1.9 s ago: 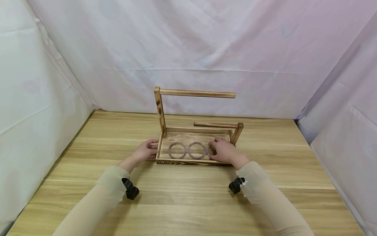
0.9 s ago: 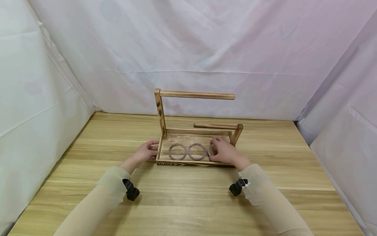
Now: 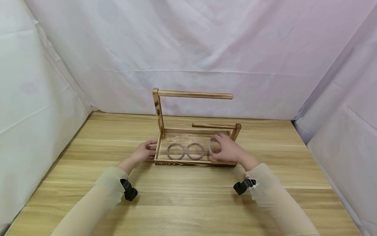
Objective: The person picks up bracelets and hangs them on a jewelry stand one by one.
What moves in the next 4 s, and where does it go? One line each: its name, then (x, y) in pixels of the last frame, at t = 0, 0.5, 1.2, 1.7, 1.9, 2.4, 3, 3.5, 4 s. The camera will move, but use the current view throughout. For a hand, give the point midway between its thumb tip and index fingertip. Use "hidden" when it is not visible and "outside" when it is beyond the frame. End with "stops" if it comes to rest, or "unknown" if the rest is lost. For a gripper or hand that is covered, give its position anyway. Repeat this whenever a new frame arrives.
pale lilac bangle: (216, 147) (216, 147) (219, 146) (220, 145) (221, 144) (222, 141) (225, 135) (229, 127) (233, 122)
right hand: (211, 148) (212, 148) (214, 148) (216, 146) (216, 146) (218, 142) (222, 135) (227, 125) (233, 118)

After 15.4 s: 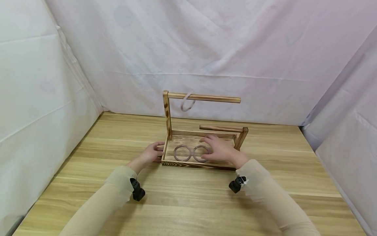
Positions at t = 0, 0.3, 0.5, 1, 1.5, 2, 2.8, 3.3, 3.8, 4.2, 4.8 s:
right hand: (201, 150) (198, 151) (197, 151) (195, 152) (195, 154) (195, 155) (196, 154) (197, 154) (195, 153) (193, 153) (191, 153)

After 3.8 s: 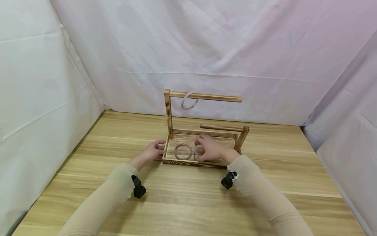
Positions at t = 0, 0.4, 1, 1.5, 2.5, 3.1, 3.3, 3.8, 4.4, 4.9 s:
pale lilac bangle: (200, 150) (199, 149) (196, 149) (197, 148) (201, 143) (207, 136) (209, 134) (215, 128) (223, 123) (229, 120)
right hand: (196, 152) (194, 152) (192, 152) (191, 150) (196, 144) (202, 135) (204, 133) (211, 127) (221, 121) (228, 118)

